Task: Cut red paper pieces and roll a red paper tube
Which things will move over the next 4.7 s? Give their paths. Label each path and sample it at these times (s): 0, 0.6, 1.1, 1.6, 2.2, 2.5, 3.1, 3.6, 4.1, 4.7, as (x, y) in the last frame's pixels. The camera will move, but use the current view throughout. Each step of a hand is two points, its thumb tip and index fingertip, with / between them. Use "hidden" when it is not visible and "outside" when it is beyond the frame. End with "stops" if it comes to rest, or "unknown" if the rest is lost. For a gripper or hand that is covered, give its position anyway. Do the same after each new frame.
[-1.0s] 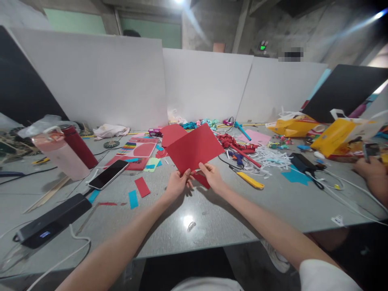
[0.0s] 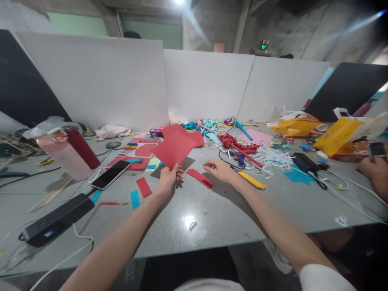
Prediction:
red paper sheet: (174, 148) (170, 150) (161, 154) (160, 155) (165, 162) (162, 162) (164, 164) (163, 163) (167, 166) (169, 166)
small red paper strip: (199, 177) (195, 171) (195, 172) (195, 175) (207, 161) (211, 160) stops
small red paper strip: hidden hidden (190, 172) (188, 176) (195, 170) (195, 170) (201, 162) (204, 160) (202, 162) (204, 164)
small red paper strip: hidden hidden hidden (189, 178) (192, 179) (192, 179) (195, 172) (200, 164) hidden hidden
left hand: (179, 162)/(181, 169) (176, 162)/(178, 168) (171, 163)/(173, 166) (170, 164)/(172, 166) (176, 166)/(182, 164) (174, 164)/(180, 162) (178, 166)/(187, 167) (178, 167)/(186, 168) (185, 168)/(193, 178) (185, 176)/(180, 172)
right hand: (205, 168)/(202, 167) (200, 178)/(195, 172) (199, 179)/(203, 175) (199, 179)/(199, 172) (213, 160)/(211, 159) (201, 172)/(201, 163) (203, 172)/(199, 166) (205, 168)/(208, 168) (202, 171)/(201, 161) (206, 166)/(209, 168)

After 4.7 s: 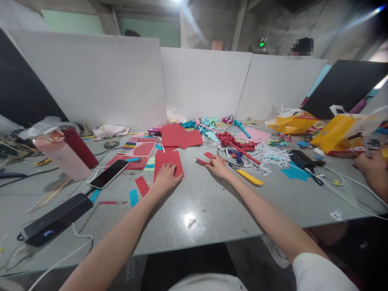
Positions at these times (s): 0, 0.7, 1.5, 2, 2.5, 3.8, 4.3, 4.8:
red paper sheet: (168, 165) (176, 167) stops
small red paper strip: (202, 162) (214, 153) stops
left hand: (184, 175)/(179, 171) (191, 180)/(185, 177) (191, 181)/(187, 178) stops
right hand: (205, 164)/(208, 166) (207, 172)/(207, 168) (213, 163)/(212, 164) (212, 163)/(211, 163) (214, 163)/(211, 163) (211, 163)/(211, 163) (213, 164)/(213, 166) (220, 161)/(218, 161)

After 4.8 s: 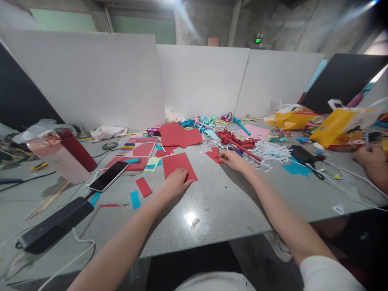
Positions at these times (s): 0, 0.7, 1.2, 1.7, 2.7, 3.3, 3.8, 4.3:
red paper sheet: (179, 167) (179, 167) (179, 167) (179, 167) (186, 173) (186, 173) (188, 177) hidden
yellow utility knife: (251, 174) (251, 174) (251, 174) (251, 174) (245, 186) (223, 203) (223, 203) (226, 204)
left hand: (193, 180)/(189, 178) (192, 180)/(189, 177) (192, 180)/(189, 177) (192, 180)/(189, 178) (199, 189)/(198, 182) (199, 188)/(199, 183) (199, 184)/(202, 183) unknown
right hand: (221, 159)/(219, 159) (216, 162)/(213, 163) (219, 163)/(214, 164) (237, 157)/(241, 161) (248, 191)/(251, 191) (228, 211)/(228, 210) (226, 208)/(225, 204) (227, 208)/(223, 196)

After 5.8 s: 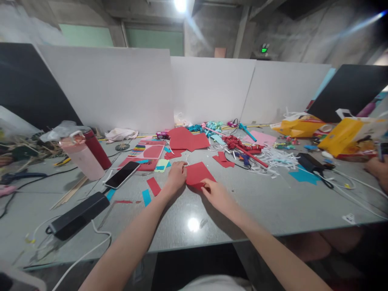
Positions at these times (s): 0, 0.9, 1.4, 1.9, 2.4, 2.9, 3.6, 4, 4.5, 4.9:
red paper sheet: (199, 176) (201, 181) (201, 179) (201, 180) (201, 180) (201, 180) (200, 182) (199, 183) (195, 185) (195, 185)
yellow utility knife: hidden hidden (233, 208) (234, 214) (233, 212) (234, 210) (230, 220) (233, 218) (227, 224) (228, 222)
left hand: (184, 168)/(188, 165) (194, 176)/(199, 174) (212, 194)/(220, 189) (210, 197)/(222, 193) (210, 197)/(221, 189) (210, 197)/(220, 188) unknown
right hand: (204, 189)/(199, 186) (213, 201)/(208, 191) (238, 216)/(228, 202) (236, 220)/(228, 204) (235, 217)/(228, 205) (236, 215)/(230, 205) (236, 227)/(226, 213) (234, 223)/(226, 210) (228, 228)/(220, 216) (227, 226)/(220, 215)

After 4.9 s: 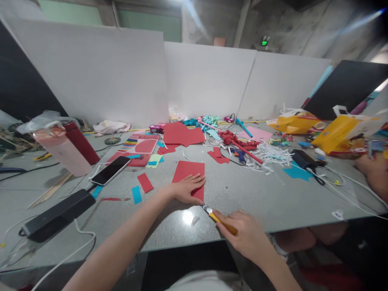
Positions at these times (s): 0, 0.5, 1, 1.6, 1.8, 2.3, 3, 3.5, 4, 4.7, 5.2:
red paper sheet: (188, 181) (188, 181) (188, 181) (183, 190) stops
yellow utility knife: (220, 220) (220, 218) (220, 212) (217, 222) (217, 222) (216, 222) (216, 222) (216, 222) (215, 221) (216, 217) (215, 212)
left hand: (203, 208)/(208, 181) (204, 208)/(207, 181) (204, 208)/(207, 181) (202, 191)/(202, 189) (202, 192)/(203, 177) (202, 189)/(205, 174) (201, 179)/(203, 177) (202, 188)/(203, 180) (199, 207)/(203, 181) (197, 210)/(203, 180) (196, 209)/(203, 180)
right hand: (219, 224)/(213, 212) (220, 221)/(213, 210) (219, 214)/(212, 205) (217, 225)/(209, 213) (217, 225)/(209, 213) (217, 225)/(209, 212) (217, 226)/(208, 212) (216, 226)/(209, 212) (216, 224)/(209, 211) (217, 221)/(209, 209) (216, 214)/(209, 204)

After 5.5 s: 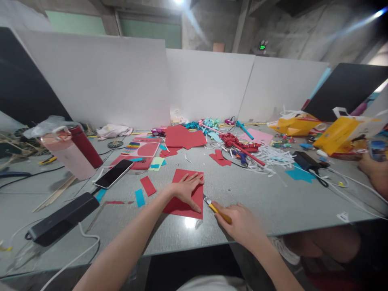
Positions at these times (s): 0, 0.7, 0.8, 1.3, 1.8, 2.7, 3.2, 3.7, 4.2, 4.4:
yellow utility knife: (218, 211) (216, 203) (215, 201) (215, 196) (213, 192) (211, 186) (211, 182) (212, 180) (235, 176) hidden
right hand: (219, 214)/(212, 204) (216, 205)/(211, 196) (216, 204)/(211, 195) (215, 199)/(210, 190) (214, 195)/(210, 187) (212, 189)/(210, 184) (211, 187)/(211, 184) (213, 184)/(212, 179) (222, 163)/(227, 166) (204, 163)/(202, 168)

